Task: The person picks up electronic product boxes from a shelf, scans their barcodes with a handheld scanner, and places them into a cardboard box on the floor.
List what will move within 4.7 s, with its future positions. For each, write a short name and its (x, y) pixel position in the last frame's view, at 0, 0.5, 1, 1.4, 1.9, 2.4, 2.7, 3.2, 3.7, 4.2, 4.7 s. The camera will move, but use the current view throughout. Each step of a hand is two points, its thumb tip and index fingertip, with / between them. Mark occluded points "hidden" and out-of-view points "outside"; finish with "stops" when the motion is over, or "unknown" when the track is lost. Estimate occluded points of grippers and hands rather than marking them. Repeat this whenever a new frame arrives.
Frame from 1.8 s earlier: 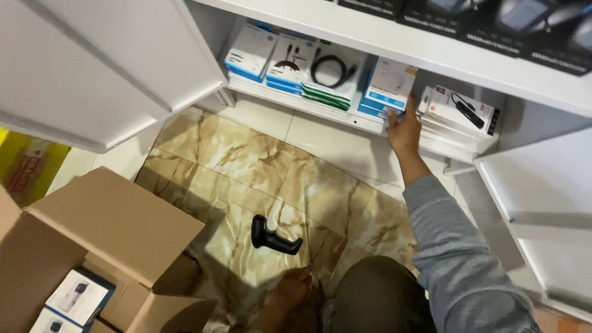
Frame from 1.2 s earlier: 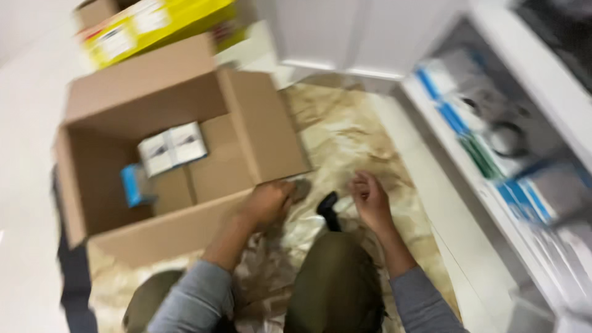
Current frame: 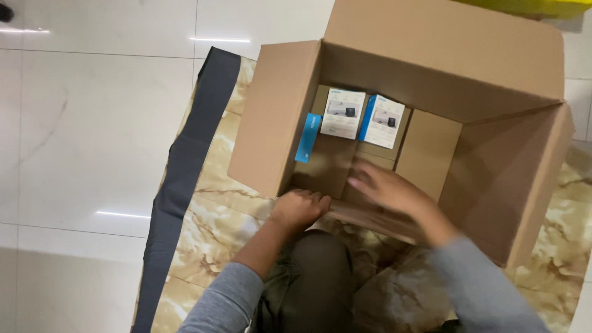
large open cardboard box: (407, 143) (410, 143) (404, 137) (395, 140) (371, 138) stops
black handheld barcode scanner: (480, 293) (480, 293) (480, 293) (480, 293) (480, 293) (480, 293) (480, 293) (480, 293) (473, 299) (495, 298) outside
white and blue charger box: (308, 138) (309, 131) (329, 132) (453, 168) outside outside outside outside outside outside outside
left hand: (319, 204)/(320, 206) (322, 200)/(317, 205) (320, 204)/(322, 200) (326, 235)/(335, 200) outside outside outside outside outside outside outside
right hand: (348, 179)/(353, 167) (297, 153)/(312, 135) (330, 153)/(348, 125) (468, 217)/(517, 177) outside outside outside outside (463, 307)/(485, 303) (479, 308)/(492, 305) outside

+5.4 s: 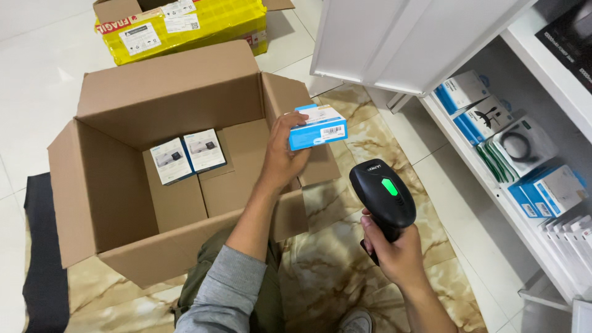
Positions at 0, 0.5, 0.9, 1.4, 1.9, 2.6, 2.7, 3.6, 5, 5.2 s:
black handheld barcode scanner: (382, 203) (380, 205) (380, 207) (382, 191) (350, 228) (347, 235) stops
white and blue charger box: (317, 128) (316, 130) (313, 128) (322, 128) (355, 147) (432, 171) (462, 184) (583, 195) (575, 184) (575, 184)
left hand: (305, 142)/(304, 125) (305, 143)/(303, 127) (304, 142)/(302, 126) (313, 145)/(311, 128) (340, 164)/(347, 151) (409, 183)/(420, 179) (433, 195)/(448, 193) (368, 266)/(388, 248) (371, 265)/(385, 246) (379, 262)/(391, 250)
right hand: (366, 219)/(362, 217) (364, 218)/(360, 223) (365, 222)/(362, 226) (369, 206)/(382, 213) (343, 243)/(356, 237) (452, 182)/(434, 180) (500, 198)/(477, 184) (571, 210)/(589, 210) (569, 208)/(581, 214) (507, 213)/(499, 212)

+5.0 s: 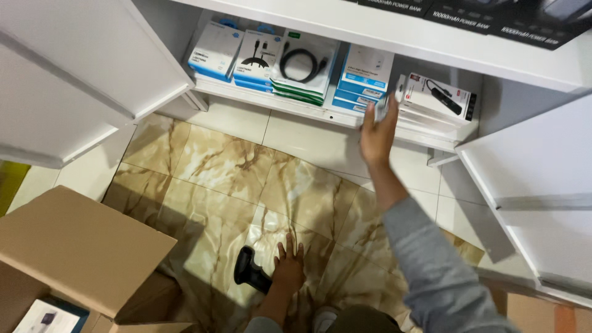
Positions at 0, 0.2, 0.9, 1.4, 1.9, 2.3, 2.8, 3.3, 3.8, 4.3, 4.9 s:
large open cardboard box: (69, 291) (69, 291) (86, 309) (107, 291) (110, 289) (105, 289) outside outside stops
white and blue charger box: (51, 318) (51, 318) (51, 318) (51, 318) (57, 318) (55, 312) (14, 326) outside (78, 316) (70, 310) (152, 271)
left hand: (301, 275)/(301, 244) (300, 272)/(304, 247) outside outside outside outside outside outside outside outside (139, 316)/(106, 301)
right hand: (372, 103)/(392, 93) (331, 156)/(332, 154) outside outside outside/(34, 327) outside/(32, 320) outside outside outside/(53, 276) (161, 235)/(162, 233) (250, 293)/(263, 264)

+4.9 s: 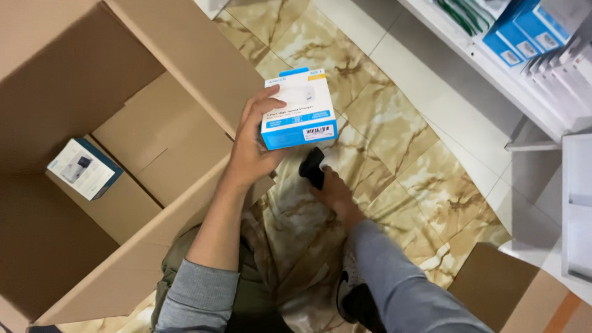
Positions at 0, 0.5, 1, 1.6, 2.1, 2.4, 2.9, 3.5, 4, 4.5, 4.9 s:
black handheld barcode scanner: (314, 167) (326, 161) (372, 92) (268, 141) (266, 142) (265, 142) (268, 142) (279, 135) (380, 150) (380, 172) (379, 183)
white and blue charger box: (298, 109) (298, 103) (194, 74) (120, 88) (119, 92) (121, 92) (121, 92) (123, 93) (314, 107) (414, 114) (445, 123)
left hand: (290, 140)/(284, 107) (288, 137)/(281, 99) (213, 117)/(171, 74) (140, 127)/(96, 94) (139, 128)/(92, 96) (139, 128)/(92, 96) (141, 128)/(94, 96) (140, 130)/(97, 98) (299, 142)/(293, 109) (382, 145)/(398, 116) (415, 148)/(444, 122)
right hand: (310, 185)/(326, 167) (316, 182)/(332, 166) (363, 148)/(347, 109) (254, 189)/(275, 207) (252, 193)/(272, 208) (251, 194)/(272, 211) (253, 193)/(274, 209) (269, 182)/(287, 190) (379, 169)/(389, 160) (379, 186)/(392, 176) (485, 140)/(453, 122)

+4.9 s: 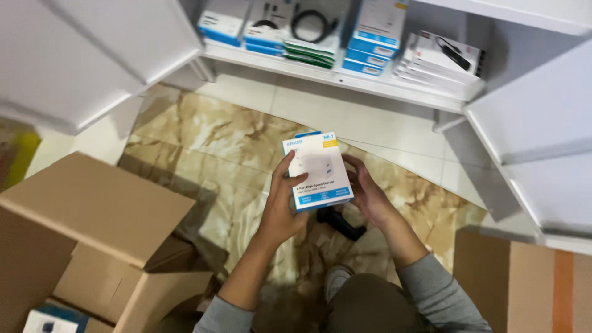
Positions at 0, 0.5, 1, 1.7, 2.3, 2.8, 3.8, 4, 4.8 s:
black handheld barcode scanner: (339, 222) (339, 222) (339, 222) (339, 222) (339, 222) (339, 222) (332, 213) (333, 209) (268, 221)
white and blue charger box: (317, 171) (399, 72) (376, 21) (377, 23) (372, 11) stops
left hand: (304, 203)/(307, 176) (316, 229)/(278, 202) (313, 255)/(277, 216) (310, 254)/(277, 217) (314, 255)/(277, 217) (313, 255)/(277, 217) (315, 252)/(280, 218) (282, 240)/(266, 223) (79, 309)/(67, 317)
right hand: (365, 166)/(343, 155) (399, 104)/(423, 78) (401, 16)/(405, 9) (361, 68)/(401, 44) (368, 63)/(379, 59) (368, 52)/(381, 49) (321, 232)/(341, 207) (326, 223)/(333, 211) (250, 248)/(267, 246)

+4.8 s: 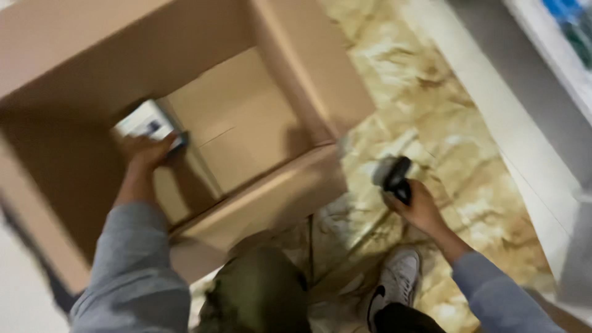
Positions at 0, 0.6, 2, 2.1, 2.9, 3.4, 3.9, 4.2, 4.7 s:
black handheld barcode scanner: (399, 179) (386, 172) (318, 78) (355, 75) outside outside outside outside outside
white and blue charger box: (151, 127) (147, 115) (221, 107) (263, 105) outside outside outside outside outside
left hand: (177, 135)/(156, 133) (171, 126)/(125, 133) (205, 132)/(176, 104) (247, 127)/(210, 83) outside outside outside outside outside
right hand: (383, 194)/(396, 202) (381, 190)/(390, 174) (275, 134)/(299, 93) (301, 129)/(330, 100) outside outside outside outside outside

